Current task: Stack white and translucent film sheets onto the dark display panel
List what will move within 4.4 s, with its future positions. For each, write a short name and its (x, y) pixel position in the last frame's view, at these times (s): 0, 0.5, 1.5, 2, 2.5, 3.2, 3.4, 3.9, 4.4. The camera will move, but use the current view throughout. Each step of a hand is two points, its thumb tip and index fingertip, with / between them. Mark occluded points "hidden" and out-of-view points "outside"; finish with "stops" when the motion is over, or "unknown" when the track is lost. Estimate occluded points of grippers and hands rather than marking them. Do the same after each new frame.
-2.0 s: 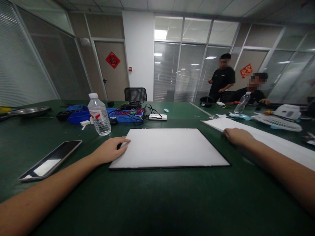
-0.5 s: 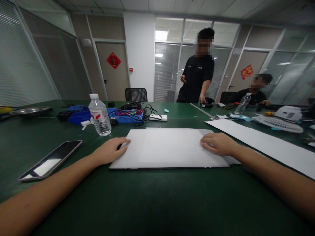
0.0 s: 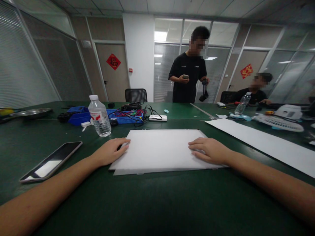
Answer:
opaque white sheet: (266, 142) (266, 142) (266, 142) (266, 142) (271, 140) (179, 145) (179, 146) (174, 147) (172, 148)
left hand: (129, 146)/(130, 141) (129, 148)/(131, 142) (138, 147)/(143, 134) unknown
right hand: (194, 154)/(188, 149) (193, 154)/(188, 148) (205, 136)/(201, 132) (231, 133)/(231, 130) (228, 131)/(225, 128) (192, 155)/(184, 149) (203, 140)/(200, 133) (213, 135)/(220, 140) (208, 139)/(216, 144)

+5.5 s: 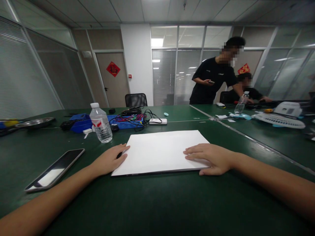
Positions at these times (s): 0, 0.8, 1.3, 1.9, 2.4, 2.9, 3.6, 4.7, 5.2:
dark display panel: hidden hidden hidden hidden hidden (157, 168) (160, 155) (174, 132) (225, 122)
opaque white sheet: (166, 151) (167, 151) (167, 152) (167, 152) (167, 151) (167, 148) (166, 143) (173, 129) hidden
left hand: (127, 155)/(129, 147) (127, 155)/(129, 147) (130, 155)/(131, 146) (130, 157)/(131, 147) (129, 156)/(131, 146) (121, 151)/(128, 145) (122, 157)/(128, 143) (124, 151)/(122, 138) (125, 152)/(124, 140)
right hand: (202, 175)/(185, 159) (200, 174)/(188, 161) (195, 174)/(183, 157) (195, 174)/(186, 163) (194, 171)/(191, 171) (195, 173)/(192, 174) (197, 161)/(191, 162) (207, 130)/(207, 127) (240, 117)/(243, 114)

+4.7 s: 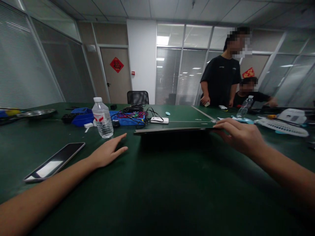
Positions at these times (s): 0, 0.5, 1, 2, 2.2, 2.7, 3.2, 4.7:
dark display panel: (180, 131) (232, 125) (218, 128) (188, 136) (169, 152) (169, 159) stops
opaque white sheet: (180, 128) hidden hidden (249, 138) (249, 138) (249, 138) (245, 138) (189, 154)
left hand: (128, 147)/(126, 134) (129, 148)/(127, 136) (130, 149)/(128, 138) (128, 146)/(128, 139) (121, 137)/(126, 138) (131, 153)/(135, 144) stops
right hand: (216, 131)/(216, 128) (251, 120)/(254, 117) unknown

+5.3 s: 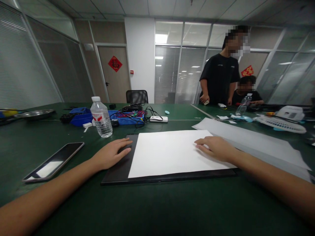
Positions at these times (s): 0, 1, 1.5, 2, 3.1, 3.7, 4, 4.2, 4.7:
opaque white sheet: (176, 153) (166, 156) (157, 159) stops
translucent film sheet: (251, 142) (251, 142) (251, 142) (252, 140) (197, 143) (185, 145) (185, 146) (184, 146) (174, 152)
right hand: (198, 147)/(195, 145) (203, 141)/(205, 142) (212, 138)/(211, 131) (219, 137)/(221, 135) (203, 143)/(205, 143) (200, 147)/(199, 147) (205, 143)/(204, 143) (206, 142)/(206, 142) (198, 150)/(193, 145)

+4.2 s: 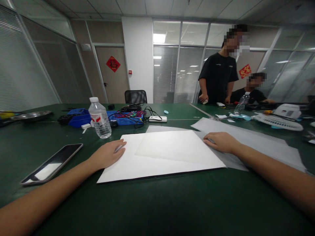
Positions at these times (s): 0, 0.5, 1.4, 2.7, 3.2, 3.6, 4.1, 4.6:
translucent film sheet: (182, 146) (173, 151) (162, 154) (161, 154) (161, 154) (161, 154) (161, 154) hidden
translucent film sheet: (256, 142) (256, 142) (256, 142) (249, 140) (246, 138) (191, 146) (190, 145) (167, 154)
right hand: (204, 141)/(204, 141) (196, 150)/(192, 144) (200, 142)/(199, 143) (215, 136)/(217, 132) (215, 132)/(215, 130) (196, 155)/(190, 151) (204, 141)/(200, 136) (196, 148)/(190, 144)

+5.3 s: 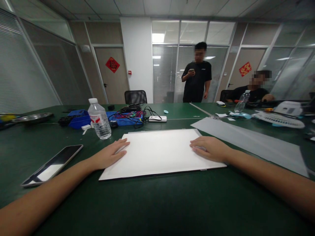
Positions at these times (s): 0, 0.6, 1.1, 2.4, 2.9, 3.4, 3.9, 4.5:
translucent film sheet: (166, 151) (163, 154) (146, 156) (146, 156) (146, 156) hidden hidden hidden
translucent film sheet: (253, 141) (253, 141) (253, 141) (210, 140) (194, 141) (185, 149) (186, 149) (180, 154)
right hand: (195, 150)/(190, 148) (196, 151)/(188, 146) (213, 135)/(212, 127) (201, 140)/(198, 136) (198, 143)/(196, 137) (195, 146)/(193, 142) (203, 140)/(203, 137) (204, 139)/(202, 137)

